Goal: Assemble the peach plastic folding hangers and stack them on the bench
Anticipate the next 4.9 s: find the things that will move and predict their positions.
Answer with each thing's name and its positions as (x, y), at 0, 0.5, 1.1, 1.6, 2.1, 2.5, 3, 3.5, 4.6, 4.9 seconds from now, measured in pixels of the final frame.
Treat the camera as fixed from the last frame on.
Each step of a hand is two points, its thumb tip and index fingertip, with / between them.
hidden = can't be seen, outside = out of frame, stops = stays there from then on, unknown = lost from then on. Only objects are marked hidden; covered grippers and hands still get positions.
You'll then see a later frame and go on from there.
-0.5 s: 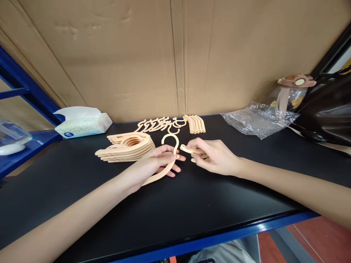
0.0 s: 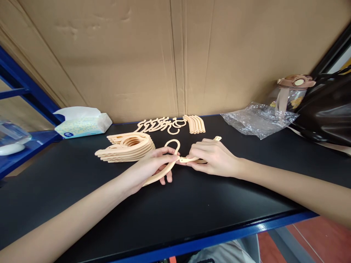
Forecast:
peach folding hanger with hook: (172, 161) (175, 163) (176, 162) (175, 156) (182, 154) (188, 167) (190, 168) (186, 162) (193, 130) (190, 136)
curved peach hanger arm: (195, 158) (203, 154) (203, 155) (195, 158) (183, 137) (184, 143) (182, 145) (177, 148) hidden hidden
peach hanger end piece: (200, 156) (200, 156) (200, 156) (200, 156) (200, 156) (200, 156) (200, 156) (200, 156) (200, 156) (202, 164)
peach hanger end piece: (201, 161) (201, 161) (201, 161) (201, 161) (201, 161) (201, 161) (201, 161) (201, 161) (201, 161) (201, 173)
left hand: (181, 155)/(181, 158) (182, 160)/(185, 161) (183, 164)/(183, 165) (186, 159)/(185, 164) (184, 163)/(179, 173) (190, 179)/(174, 182) (186, 180)/(188, 178) (185, 170)/(179, 167) (195, 187)/(202, 163) (189, 182)/(189, 181)
right hand: (189, 163)/(192, 162) (190, 162)/(194, 162) (189, 166)/(194, 164) (188, 163)/(192, 160) (188, 157)/(187, 150) (190, 159)/(187, 156) (197, 155)/(190, 157) (191, 179)/(196, 167) (194, 141)/(201, 140) (193, 151)/(202, 147)

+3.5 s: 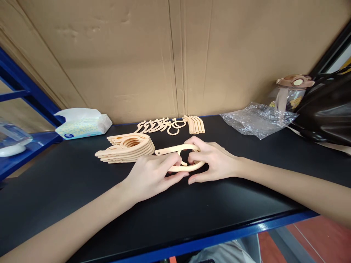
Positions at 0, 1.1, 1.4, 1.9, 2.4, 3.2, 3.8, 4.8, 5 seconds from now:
peach folding hanger with hook: (185, 162) (192, 131) (189, 137) (187, 146) (186, 145) (183, 146) (188, 141) (187, 140) (187, 139)
peach hanger end piece: hidden (203, 158) (200, 165) (196, 169) (195, 182) (201, 180) (193, 160) (178, 167) (181, 169)
peach hanger end piece: (193, 161) (193, 161) (200, 173) (199, 186) (201, 194) (192, 186) stops
left hand: (184, 171)/(178, 168) (194, 187)/(201, 164) (188, 183)/(188, 181) (194, 196)/(200, 180) (198, 210)/(198, 185) (192, 199)/(193, 195) (177, 158)/(178, 164) (184, 163)/(161, 174) (182, 164)/(164, 175)
right hand: (190, 179)/(195, 167) (193, 142)/(200, 141) (192, 152)/(201, 147) (192, 159)/(201, 154) (192, 156)/(192, 152) (190, 156)/(192, 152) (192, 151)/(189, 150) (193, 146)/(187, 137) (193, 146)/(186, 134)

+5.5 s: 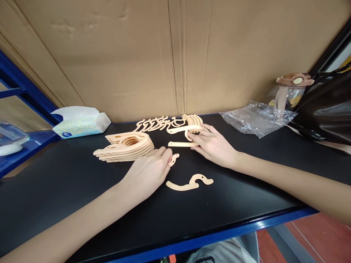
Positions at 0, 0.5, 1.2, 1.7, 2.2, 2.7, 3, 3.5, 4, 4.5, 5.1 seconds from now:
peach folding hanger with hook: (186, 137) (187, 143) (188, 147) (189, 147) (188, 149) (188, 149) (189, 148) (188, 149) stops
peach hanger end piece: (173, 160) (170, 156) (171, 162) (171, 162) (173, 167) (171, 164) (171, 163) (173, 164) (173, 166) (173, 167) (152, 165)
left hand: (168, 159)/(168, 164) (171, 154)/(164, 165) (184, 166)/(165, 172) (184, 164)/(165, 172) (182, 166)/(169, 176) (181, 167)/(166, 174) (182, 165)/(166, 175) (179, 167)/(163, 171) (178, 168)/(162, 169) (177, 168)/(165, 170) (177, 172)/(168, 175)
right hand: (193, 145)/(186, 135) (191, 150)/(186, 138) (189, 167)/(188, 140) (188, 165)/(188, 141) (187, 167)/(187, 143) (187, 168)/(189, 146) (187, 167)/(188, 142) (187, 168)/(188, 144) (187, 170)/(189, 147) (188, 171)/(189, 147) (189, 173)/(188, 147)

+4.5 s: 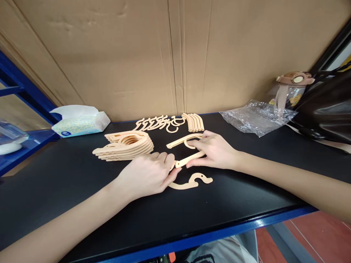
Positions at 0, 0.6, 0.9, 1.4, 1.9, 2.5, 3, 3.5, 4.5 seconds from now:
peach folding hanger with hook: (189, 148) (189, 149) (189, 150) (188, 149) (187, 152) (182, 158) (194, 157) (194, 153) (184, 152)
peach hanger end piece: (173, 166) (151, 164) (140, 163) (172, 144) (180, 145) (180, 148) (189, 150) (183, 167) (180, 151)
left hand: (176, 166)/(164, 168) (177, 171)/(167, 174) (173, 175)/(172, 181) (161, 167)/(180, 166) (187, 178)/(179, 176) (186, 180)/(185, 174) (181, 181)/(184, 181) (177, 171)/(186, 172) (169, 160)/(173, 162)
right hand: (187, 169)/(188, 146) (189, 171)/(187, 146) (191, 179)/(186, 144) (187, 153)/(187, 134) (184, 155)/(184, 137) (187, 157)/(184, 154) (195, 140)/(189, 143) (197, 140)/(189, 144) (190, 149)/(185, 150)

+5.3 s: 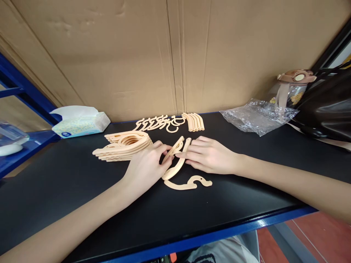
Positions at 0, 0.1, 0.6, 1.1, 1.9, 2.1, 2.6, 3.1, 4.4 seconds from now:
peach folding hanger with hook: (175, 158) (176, 158) (175, 159) (176, 158) (181, 159) (179, 158) (180, 149) stops
peach hanger end piece: (189, 185) (189, 185) (187, 186) (215, 157) (198, 144) (196, 142) (195, 140) (199, 145) (197, 150)
left hand: (170, 155)/(172, 153) (169, 154)/(172, 152) (166, 154)/(170, 151) (166, 154)/(170, 150) (184, 172)/(185, 165) (184, 172)/(182, 168) (180, 160)/(178, 163) (181, 161)/(183, 164) (180, 165)/(190, 150)
right hand: (188, 161)/(177, 155) (188, 159)/(179, 153) (197, 191)/(196, 177) (206, 146)/(202, 155) (202, 146)/(204, 148) (201, 143)/(202, 145) (199, 143)/(199, 146) (192, 152)/(200, 155) (193, 153)/(202, 155)

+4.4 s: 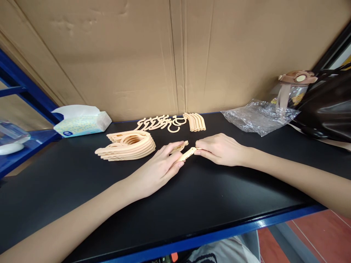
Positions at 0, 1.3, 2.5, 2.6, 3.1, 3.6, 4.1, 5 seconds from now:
peach folding hanger with hook: (183, 151) (184, 153) (179, 157) (179, 157) (179, 159) (178, 164) (176, 167) (177, 161)
peach hanger end piece: (199, 149) (201, 149) (197, 154) (197, 154) (196, 147) (203, 159) (195, 169) (192, 166)
left hand: (183, 164)/(192, 150) (185, 165)/(192, 159) (183, 164)/(181, 165) (184, 164)/(183, 163) (173, 153)/(179, 148) (173, 153)/(177, 153) (171, 151)/(175, 152) (168, 151)/(176, 150)
right hand: (195, 153)/(205, 155) (195, 154)/(204, 153) (200, 157)/(199, 158) (201, 157)/(199, 158) (198, 160)/(203, 159) (194, 166)/(205, 162) (194, 195)/(199, 172) (194, 173)/(194, 171)

